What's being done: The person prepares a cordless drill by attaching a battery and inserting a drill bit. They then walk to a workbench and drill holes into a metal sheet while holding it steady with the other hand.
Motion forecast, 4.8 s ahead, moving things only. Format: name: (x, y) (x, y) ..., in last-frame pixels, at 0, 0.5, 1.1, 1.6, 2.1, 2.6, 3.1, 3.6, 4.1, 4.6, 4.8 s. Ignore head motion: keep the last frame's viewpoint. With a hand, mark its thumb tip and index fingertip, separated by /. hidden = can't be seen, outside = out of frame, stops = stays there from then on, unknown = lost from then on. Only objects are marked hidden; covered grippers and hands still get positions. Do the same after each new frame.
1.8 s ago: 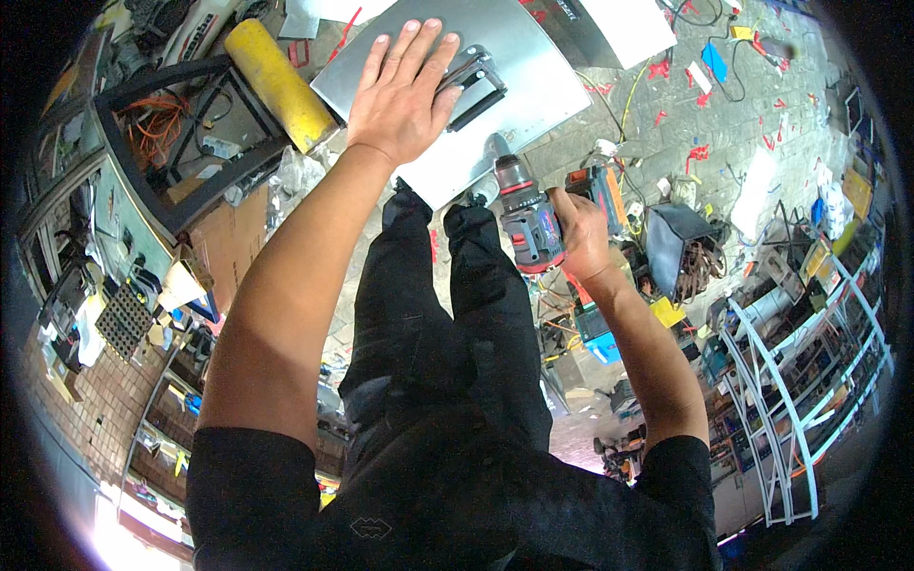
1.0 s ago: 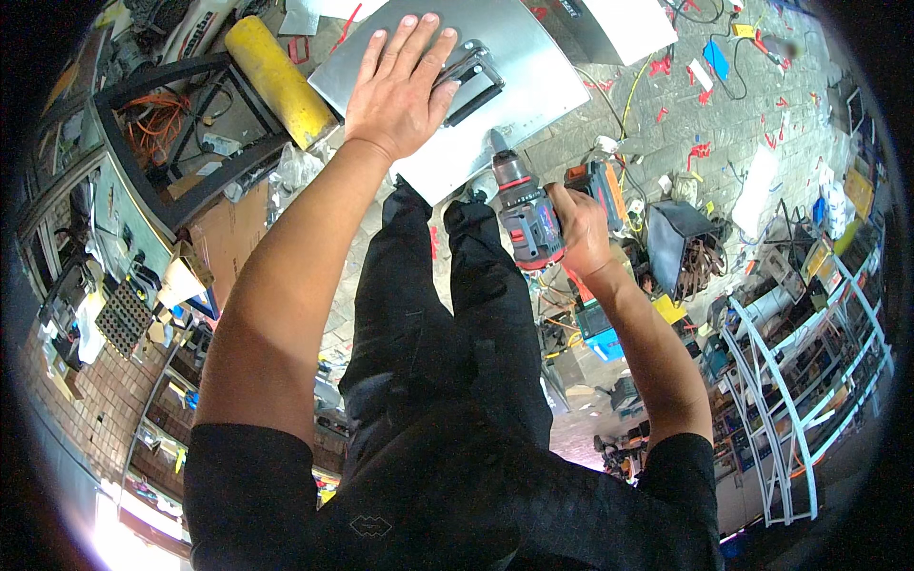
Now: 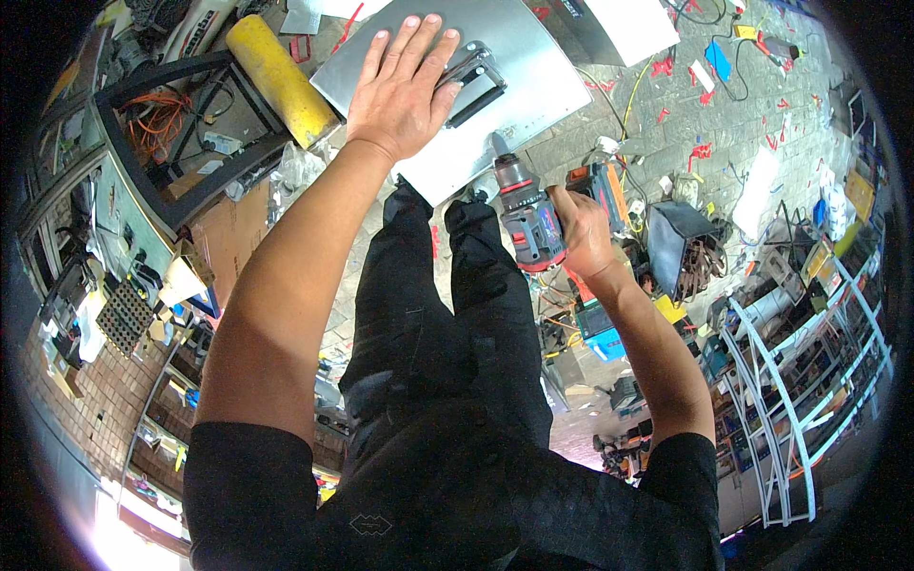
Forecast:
red and black cordless drill: (533, 221) (532, 223) (511, 240) (544, 227) (543, 216) (548, 212) (541, 217) (523, 227) (535, 210) (523, 221) (532, 211)
right hand: (548, 215)/(552, 197) (548, 214)/(550, 201) (529, 235)/(528, 220) (530, 231)/(532, 218) (515, 228)/(519, 224) (527, 225)/(527, 224) (518, 227)/(520, 233) (495, 236)/(497, 243) (512, 213)/(512, 224) (495, 226)/(496, 243) (505, 216)/(502, 231)

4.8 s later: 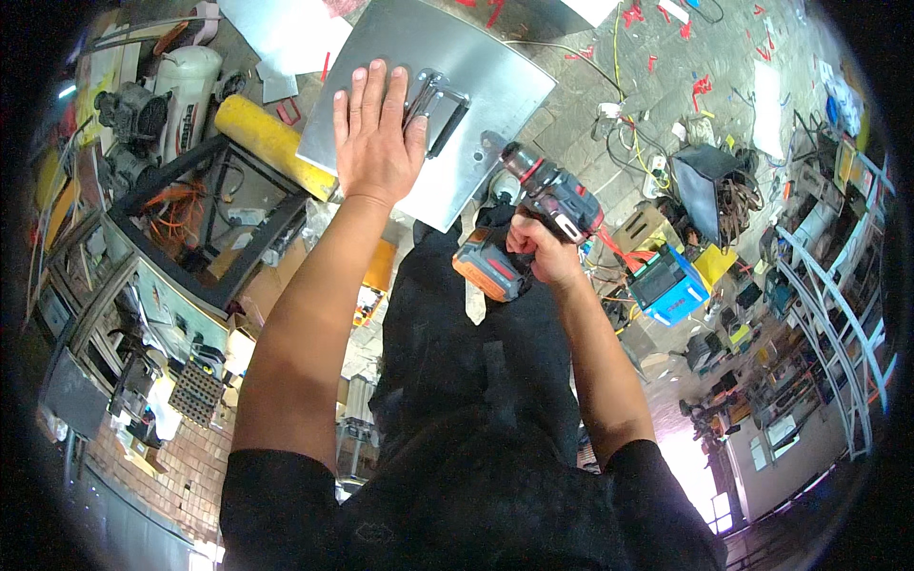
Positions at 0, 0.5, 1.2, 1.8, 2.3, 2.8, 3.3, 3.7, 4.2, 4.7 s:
red and black cordless drill: (543, 208) (542, 215) (538, 218) (527, 231) (546, 267) (542, 271) (536, 270) (535, 274) (521, 268) (514, 249)
sheet metal box with handle: (428, 115) (427, 117) (427, 118) (421, 113) (416, 109) stops
right hand: (517, 220)/(520, 235) (515, 228)/(521, 244) (510, 229)/(516, 240) (501, 251)/(505, 249) (528, 284)/(525, 272) (522, 291)/(521, 273) (518, 291)/(518, 273) (516, 293)/(514, 277) (501, 287)/(503, 279) (492, 264)/(494, 260)

